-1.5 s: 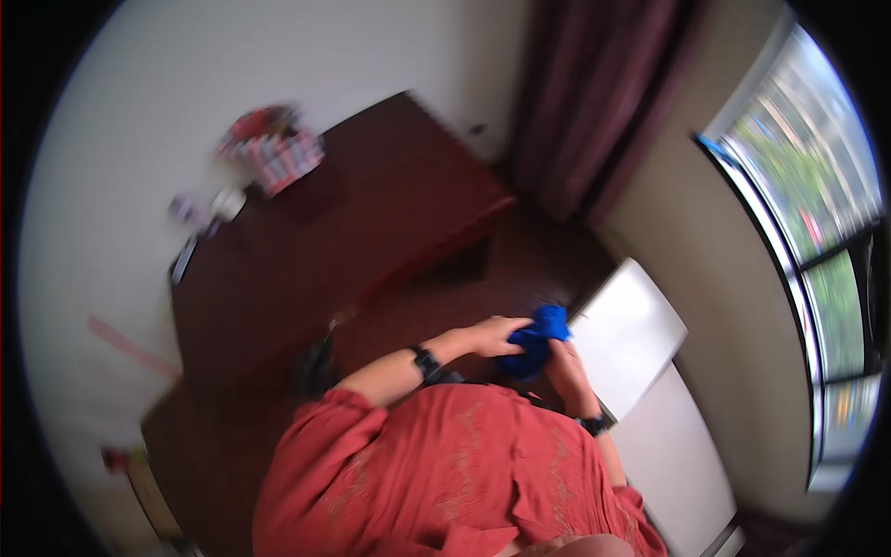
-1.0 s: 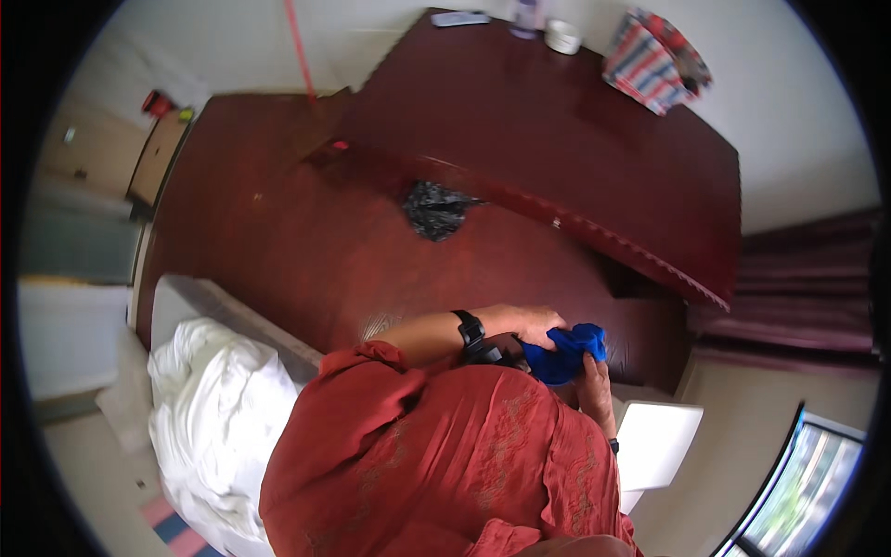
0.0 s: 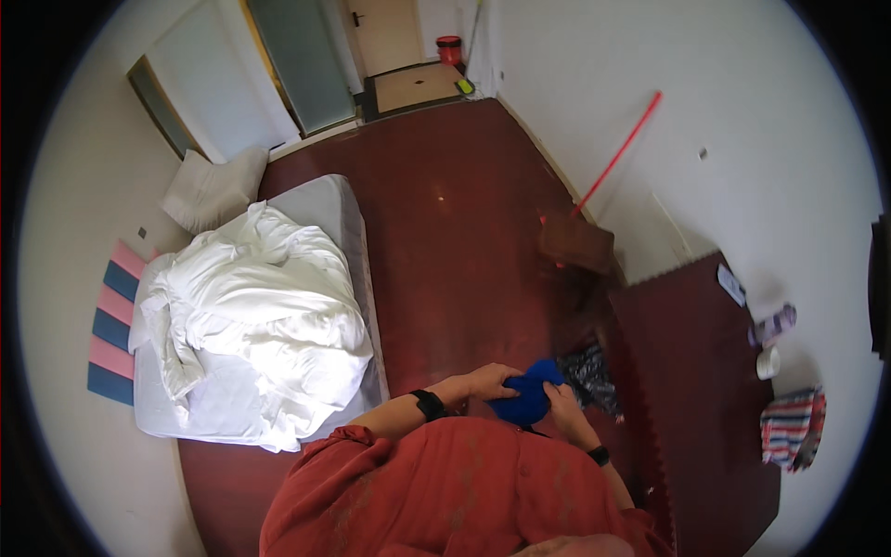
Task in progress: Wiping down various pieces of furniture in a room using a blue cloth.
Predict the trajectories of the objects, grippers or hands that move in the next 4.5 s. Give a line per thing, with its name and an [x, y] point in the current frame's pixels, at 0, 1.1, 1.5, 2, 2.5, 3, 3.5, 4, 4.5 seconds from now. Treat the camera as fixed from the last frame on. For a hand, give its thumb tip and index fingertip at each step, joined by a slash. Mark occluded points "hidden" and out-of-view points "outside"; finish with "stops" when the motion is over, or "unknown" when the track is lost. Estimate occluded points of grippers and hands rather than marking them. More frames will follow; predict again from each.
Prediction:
blue cloth: [528, 393] [605, 186] [632, 200] [572, 241] [524, 282] [496, 303] [493, 289] [503, 288] [526, 309]
left hand: [515, 393]/[524, 374] [596, 180]/[605, 180] [628, 191]/[640, 202] [574, 230]/[586, 246] [531, 267]/[537, 286] [503, 290]/[507, 309] [499, 282]/[504, 301] [510, 275]/[514, 294] [532, 295]/[538, 315]
right hand: [546, 382]/[534, 387] [615, 182]/[607, 182] [639, 201]/[638, 206] [577, 244]/[581, 248] [524, 287]/[531, 290] [494, 310]/[500, 312] [492, 296]/[495, 292] [501, 294]/[505, 294] [524, 316]/[525, 318]

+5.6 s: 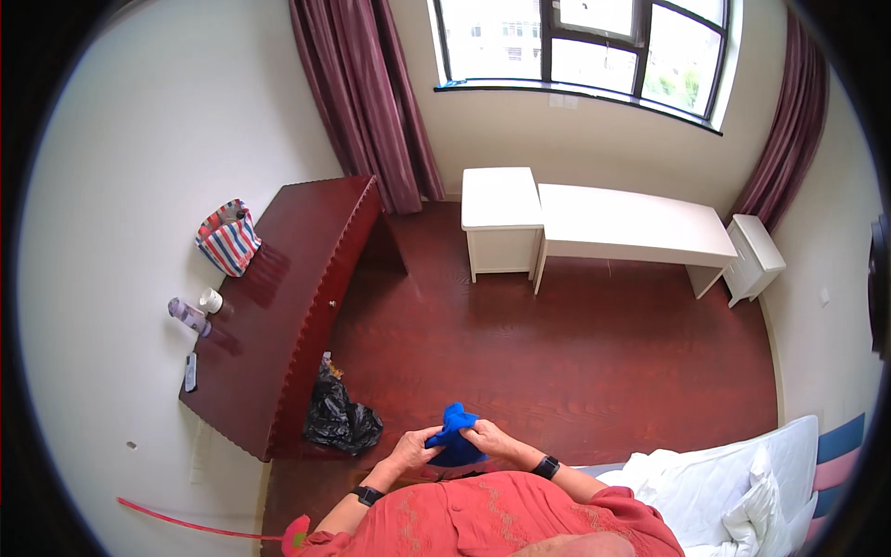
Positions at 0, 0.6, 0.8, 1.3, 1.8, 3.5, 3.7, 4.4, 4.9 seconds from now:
blue cloth: [455, 436] [413, 403] [424, 378] [489, 292] [492, 270] [526, 195] [522, 188] [502, 203] [502, 212]
left hand: [445, 446]/[449, 426] [404, 417]/[405, 398] [414, 388]/[413, 370] [487, 301]/[479, 290] [486, 280]/[480, 270] [524, 199]/[518, 195] [521, 189]/[515, 187] [475, 213]/[469, 217] [468, 222]/[463, 227]
right hand: [461, 428]/[452, 427] [415, 398]/[411, 399] [424, 368]/[418, 370] [488, 283]/[482, 289] [490, 264]/[486, 272] [528, 191]/[523, 197] [524, 184]/[520, 189] [498, 211]/[496, 199] [499, 221]/[496, 208]

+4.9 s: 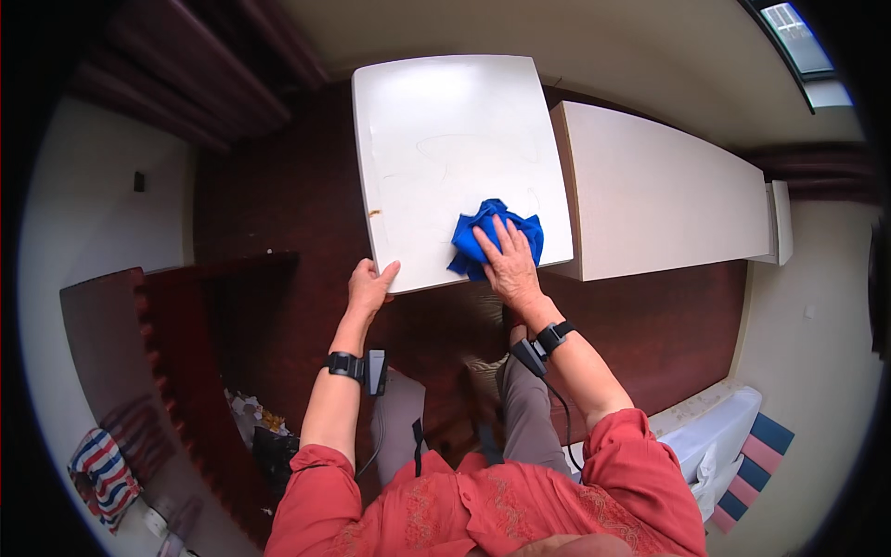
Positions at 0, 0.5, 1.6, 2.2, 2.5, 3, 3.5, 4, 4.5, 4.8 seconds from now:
blue cloth: [493, 238] [525, 258] [514, 328] [413, 385] [424, 386] [445, 386] [368, 393] [374, 405] [478, 395] [484, 373]
white square-topped nightstand: [461, 170] [434, 227] [432, 234] [428, 220] stops
left hand: [398, 263]/[385, 273] [388, 335]/[381, 342] [381, 351]/[348, 337] [355, 357]/[342, 336] [360, 364]/[338, 346] [443, 405]/[436, 390] [359, 400]/[339, 388] [394, 429]/[357, 412] [478, 413]/[461, 379] [448, 369]/[430, 346]
right hand: [487, 263]/[476, 228] [530, 257]/[535, 227] [513, 337]/[511, 320] [407, 399]/[385, 401] [422, 398]/[398, 397] [462, 399]/[455, 381] [381, 408]/[353, 386] [401, 411]/[374, 408] [482, 407]/[479, 386] [475, 390]/[467, 382]

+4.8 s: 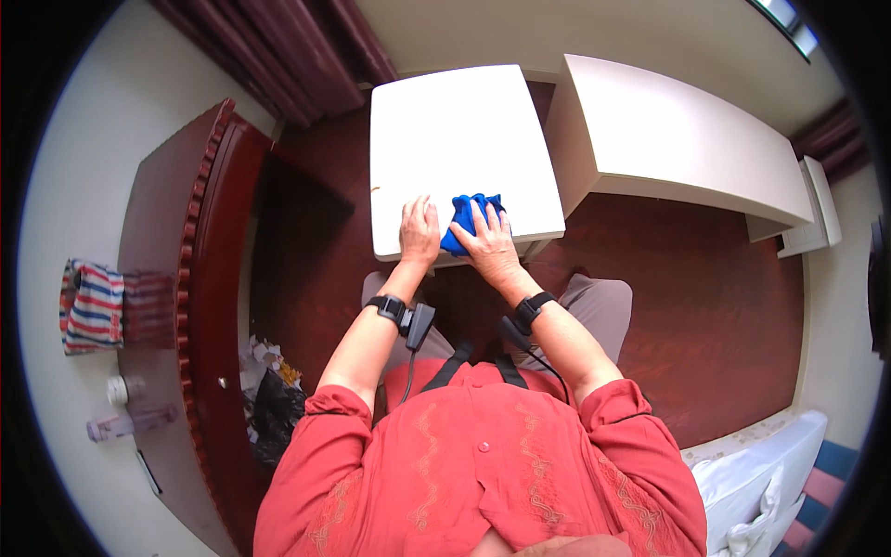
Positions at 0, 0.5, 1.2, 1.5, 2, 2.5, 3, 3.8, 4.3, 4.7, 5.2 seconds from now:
blue cloth: [472, 221] [537, 204] [560, 186] [529, 207] [508, 208] [486, 210] [575, 186] [561, 208] [559, 197] [563, 153] [533, 146]
white square-topped nightstand: [461, 159] [461, 159] [461, 159] [461, 159] [461, 159] [461, 159] [461, 159] [461, 159] [461, 159] [461, 159] [451, 135]
left hand: [436, 205]/[425, 190] [462, 238]/[454, 196] [460, 192]/[460, 166] [454, 187]/[458, 164] [460, 186]/[463, 163] [474, 181]/[477, 156] [534, 175]/[549, 148] unknown
right hand: [463, 246]/[453, 223] [523, 228]/[537, 187] [571, 176]/[577, 180] [537, 194]/[527, 193] [452, 206]/[452, 196] [507, 196]/[503, 192] [563, 190]/[582, 178] [564, 205]/[562, 204] [567, 197]/[567, 193] [548, 175]/[561, 142] [517, 158]/[532, 126]

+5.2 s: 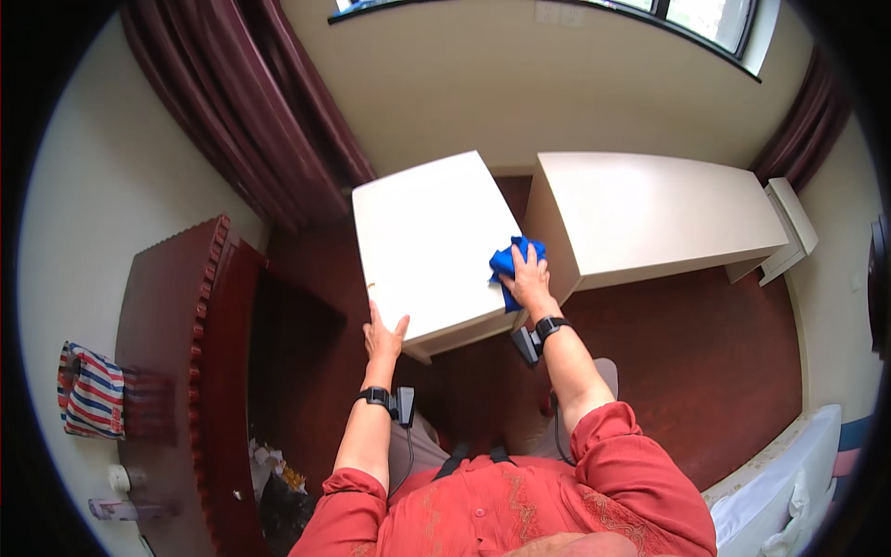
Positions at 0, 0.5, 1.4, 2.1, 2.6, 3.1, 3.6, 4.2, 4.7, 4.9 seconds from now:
blue cloth: [517, 265] [531, 299] [513, 342] [468, 311] [456, 320] [393, 275] [390, 359] [385, 361] [366, 296] [367, 285]
white square-topped nightstand: [437, 251] [444, 262] [447, 285] stops
left hand: [408, 318]/[369, 296] [410, 349]/[371, 325] [442, 395]/[426, 362] [440, 384]/[415, 356] [490, 348]/[483, 315] [427, 290]/[409, 260] [415, 376]/[409, 348] [400, 375]/[371, 345] [378, 303]/[347, 282] [374, 280]/[342, 266]
right hand: [503, 278]/[514, 244] [515, 314]/[527, 281] [489, 369]/[496, 333] [466, 337]/[483, 292] [512, 330]/[515, 310] [489, 321]/[500, 298] [495, 330]/[505, 308] [451, 352]/[456, 326] [446, 341]/[449, 316] [447, 335]/[450, 310]

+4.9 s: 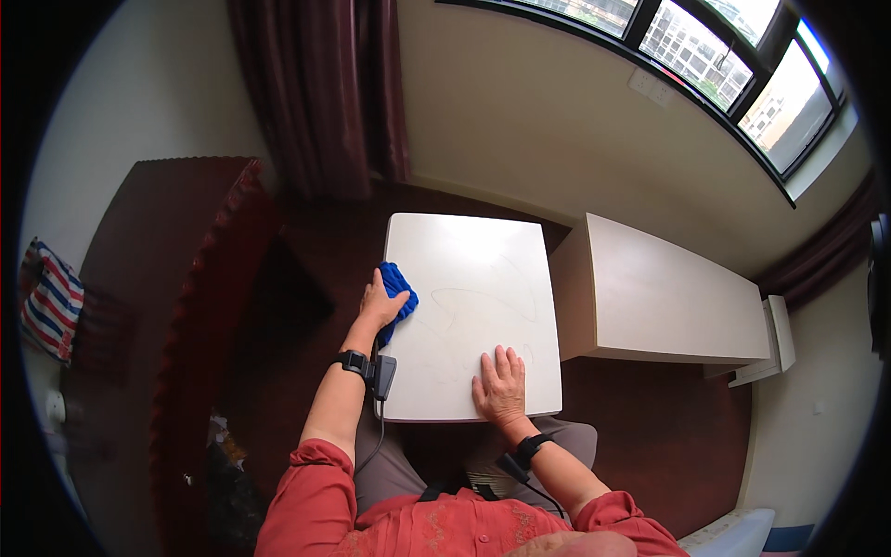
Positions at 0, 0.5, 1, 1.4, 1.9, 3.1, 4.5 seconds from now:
blue cloth: [395, 297] [382, 300] [379, 293] [370, 335] [369, 407] [469, 383] [469, 228]
left hand: [408, 295]/[372, 266] [379, 273]/[376, 288] [375, 265]/[381, 266] [377, 318]/[376, 306] [375, 397]/[369, 381] [444, 359]/[432, 334] [436, 350]/[424, 320]
right hand: [476, 380]/[487, 355] [474, 378]/[483, 352] [477, 377]/[487, 352] [473, 379]/[483, 353] [473, 397]/[484, 372] [472, 390]/[482, 360] [458, 229]/[470, 204]

